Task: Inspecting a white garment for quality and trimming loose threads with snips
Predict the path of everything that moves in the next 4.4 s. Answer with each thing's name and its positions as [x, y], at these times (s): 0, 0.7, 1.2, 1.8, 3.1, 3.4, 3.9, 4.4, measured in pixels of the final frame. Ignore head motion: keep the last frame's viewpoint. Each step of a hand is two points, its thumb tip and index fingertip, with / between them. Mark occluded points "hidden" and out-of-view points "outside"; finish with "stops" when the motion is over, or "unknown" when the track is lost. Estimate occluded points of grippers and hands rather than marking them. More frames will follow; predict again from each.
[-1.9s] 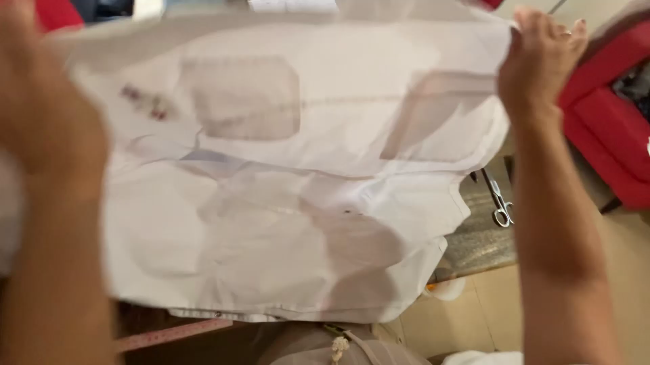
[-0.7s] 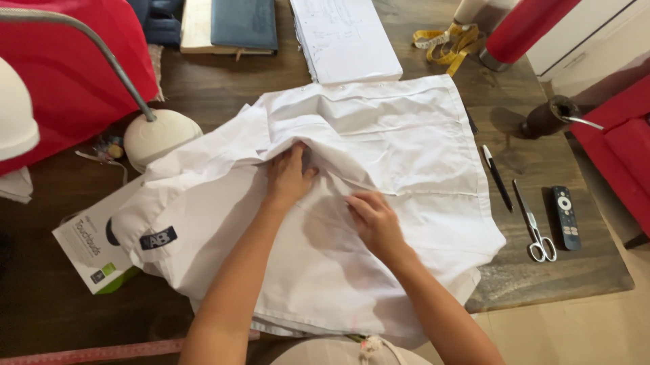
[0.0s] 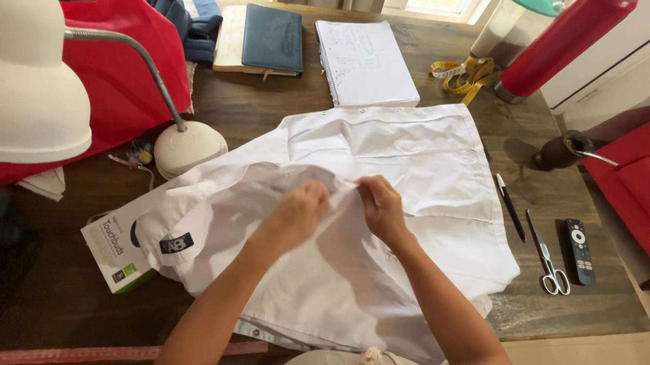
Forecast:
white garment: [335, 228] [337, 252] [346, 247] [353, 257] [357, 249] stops
left hand: [325, 203]/[320, 203] [362, 219]/[359, 214] [333, 223]/[333, 212] [376, 221]/[386, 211] [359, 199]/[350, 191] [387, 180]/[385, 179] [383, 180]/[381, 186] [390, 173]/[395, 167]
right hand: [361, 186]/[355, 184] [382, 221]/[376, 219] [377, 218]/[377, 215] [381, 217]/[381, 216] [384, 199]/[377, 198] [386, 197]/[379, 195] [384, 211]/[380, 199] [388, 207]/[385, 192]

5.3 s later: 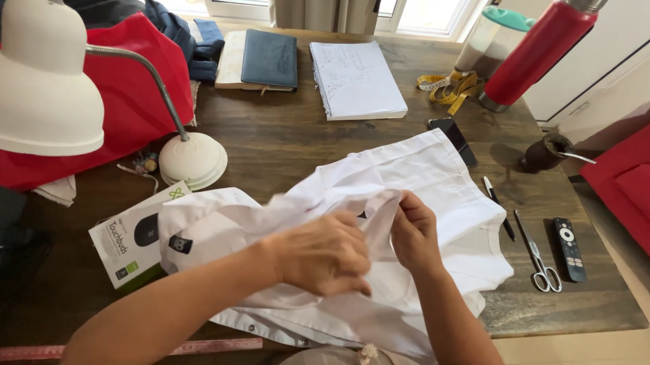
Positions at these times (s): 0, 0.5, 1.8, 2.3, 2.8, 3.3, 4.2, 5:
white garment: [378, 238] [344, 244] [329, 243] [336, 243] [333, 247] [332, 244] [335, 248] [370, 196]
left hand: [371, 296]/[337, 276] [304, 218]/[277, 203] [347, 194]/[345, 188] [321, 157]/[322, 160] [296, 190]/[294, 187] [282, 217]/[280, 214] [268, 224]/[269, 221] [274, 48]/[275, 60]
right hand: [391, 204]/[385, 205] [402, 199]/[397, 202] [349, 193]/[350, 193] [408, 194]/[405, 186] [436, 215]/[443, 211] [434, 213]/[433, 209] [441, 220]/[447, 204] [590, 129]/[594, 123]

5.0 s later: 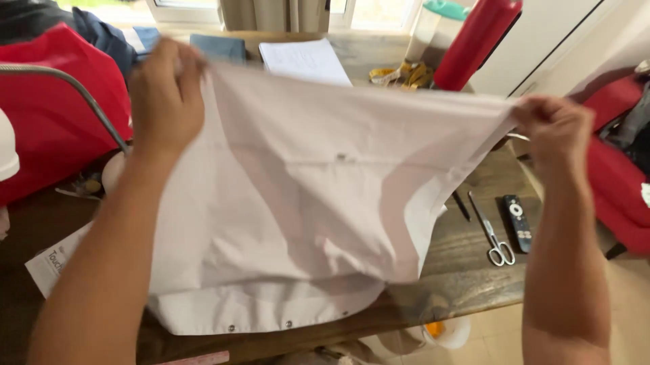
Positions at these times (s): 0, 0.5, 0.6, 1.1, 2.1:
white garment: [315, 193] [283, 179] [311, 237] [277, 240] [227, 250]
left hand: [191, 53]/[196, 65] [136, 218]/[135, 216] [161, 234]/[136, 245] [275, 254]/[260, 222] [187, 292]/[135, 269]
right hand: [513, 109]/[516, 104] outside [590, 168]/[591, 159] [379, 189]/[379, 200] [329, 245]/[310, 217]

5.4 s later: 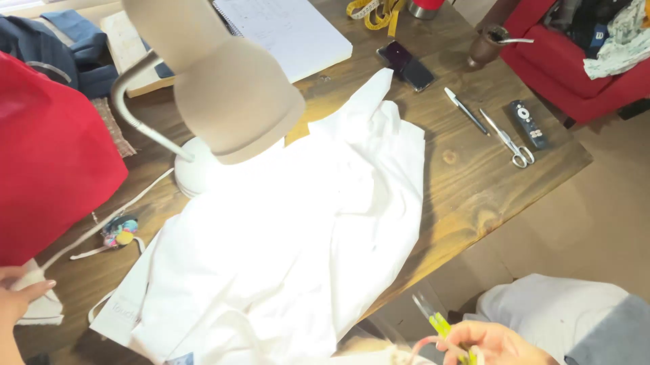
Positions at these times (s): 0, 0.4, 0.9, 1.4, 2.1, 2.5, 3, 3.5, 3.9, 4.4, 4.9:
white garment: [289, 238] [289, 222] [292, 241] [259, 267] [267, 252] [276, 261] [280, 266] stops
white gooseneck desk lamp: [229, 86] [229, 86] [229, 86] [214, 106] [242, 109] stops
yellow-green thread snips: [439, 322] [438, 211] [435, 93] [252, 127] [316, 209] [317, 200] [320, 206] stops
left hand: [59, 274]/[30, 266] [389, 175]/[379, 173] [323, 178]/[317, 161] [275, 197]/[268, 185] [279, 179]/[282, 172] [299, 201]/[299, 201] [305, 205]/[299, 202] [307, 207]/[303, 200] [308, 205]/[305, 194] [308, 201]/[308, 196] [309, 203]/[309, 198]
right hand: [494, 357]/[453, 344] [429, 233]/[433, 213] [390, 105]/[404, 104] [211, 143]/[187, 71] [312, 204]/[308, 208] [309, 199]/[312, 214] [314, 209]/[315, 221] [309, 208]/[314, 226] [311, 207]/[315, 225] [315, 208]/[314, 219] [318, 205]/[318, 218]

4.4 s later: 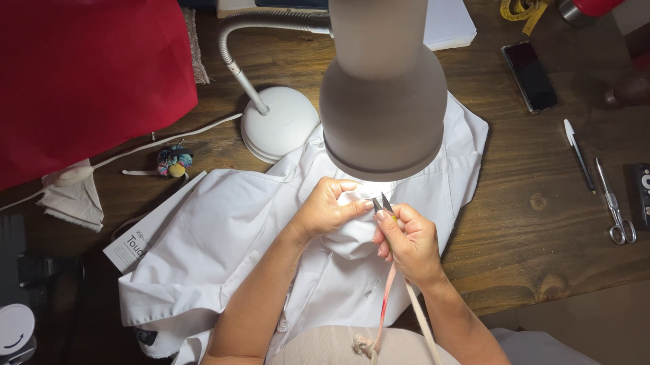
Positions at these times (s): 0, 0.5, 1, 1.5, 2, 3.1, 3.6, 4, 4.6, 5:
left hand: [376, 204]/[378, 198] [375, 204]/[376, 198] [379, 214]/[376, 209] [379, 219]/[366, 222] [377, 217]/[370, 220] [377, 215]/[371, 210] [381, 220]/[372, 218] [382, 221]/[369, 222] [380, 221]/[366, 224] [386, 219]/[376, 222]
right hand: [381, 213]/[375, 224] [386, 212]/[380, 225] [387, 214]/[382, 229] [385, 213]/[380, 230] [386, 219]/[379, 234] [389, 220]/[385, 238] [387, 218]/[382, 231] [387, 218]/[380, 229] [388, 215]/[381, 223] [389, 214]/[382, 222]

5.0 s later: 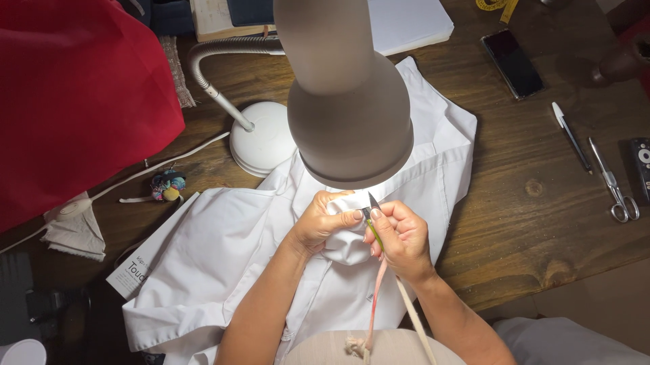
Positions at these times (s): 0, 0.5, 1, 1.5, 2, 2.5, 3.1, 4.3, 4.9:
yellow-green thread snips: [372, 218] [373, 219] [374, 224] [374, 221] [379, 222] [376, 224] [380, 223] [394, 221] [392, 220]
left hand: [370, 217]/[360, 220] [370, 217]/[368, 214] [369, 213]/[367, 214] [366, 202]/[365, 218] [371, 214]/[365, 221] [369, 213]/[366, 216] [367, 209]/[366, 218] [367, 215]/[373, 217] [359, 219]/[367, 215]
right hand: [375, 212]/[369, 220] [374, 213]/[368, 230] [376, 216]/[371, 225] [377, 212]/[371, 219] [383, 214]/[377, 223] [380, 217]/[375, 225] [385, 213]/[380, 220] [396, 207]/[392, 215] [396, 209]/[392, 215]

